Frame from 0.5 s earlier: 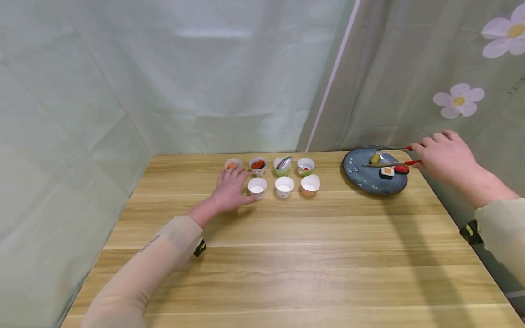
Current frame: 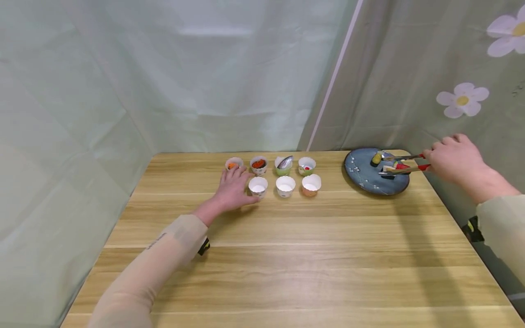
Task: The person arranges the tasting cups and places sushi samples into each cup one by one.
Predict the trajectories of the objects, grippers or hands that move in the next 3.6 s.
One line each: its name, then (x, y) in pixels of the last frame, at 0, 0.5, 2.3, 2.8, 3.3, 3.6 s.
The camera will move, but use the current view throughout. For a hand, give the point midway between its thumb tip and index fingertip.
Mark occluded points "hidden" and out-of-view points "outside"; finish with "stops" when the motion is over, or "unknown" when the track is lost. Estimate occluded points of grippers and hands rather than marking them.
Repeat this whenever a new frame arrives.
metal tongs with red handles: (414, 163) (413, 166) (419, 174) (420, 174) (418, 169) hidden
right hand: (421, 166) (419, 170) (429, 179) (431, 178) (427, 173) unknown

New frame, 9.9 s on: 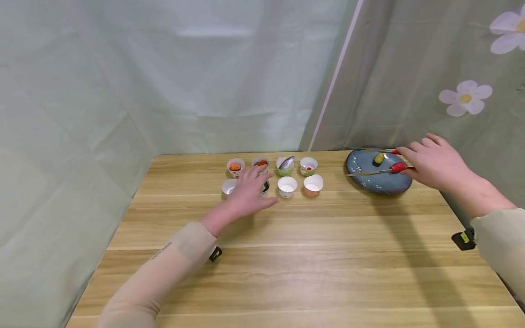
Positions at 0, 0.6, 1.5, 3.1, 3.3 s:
metal tongs with red handles: (389, 161) (407, 166) (435, 167) hidden hidden
left hand: (267, 187) (275, 187) (279, 184) (279, 184) unknown
right hand: (393, 164) (413, 169) (448, 175) unknown

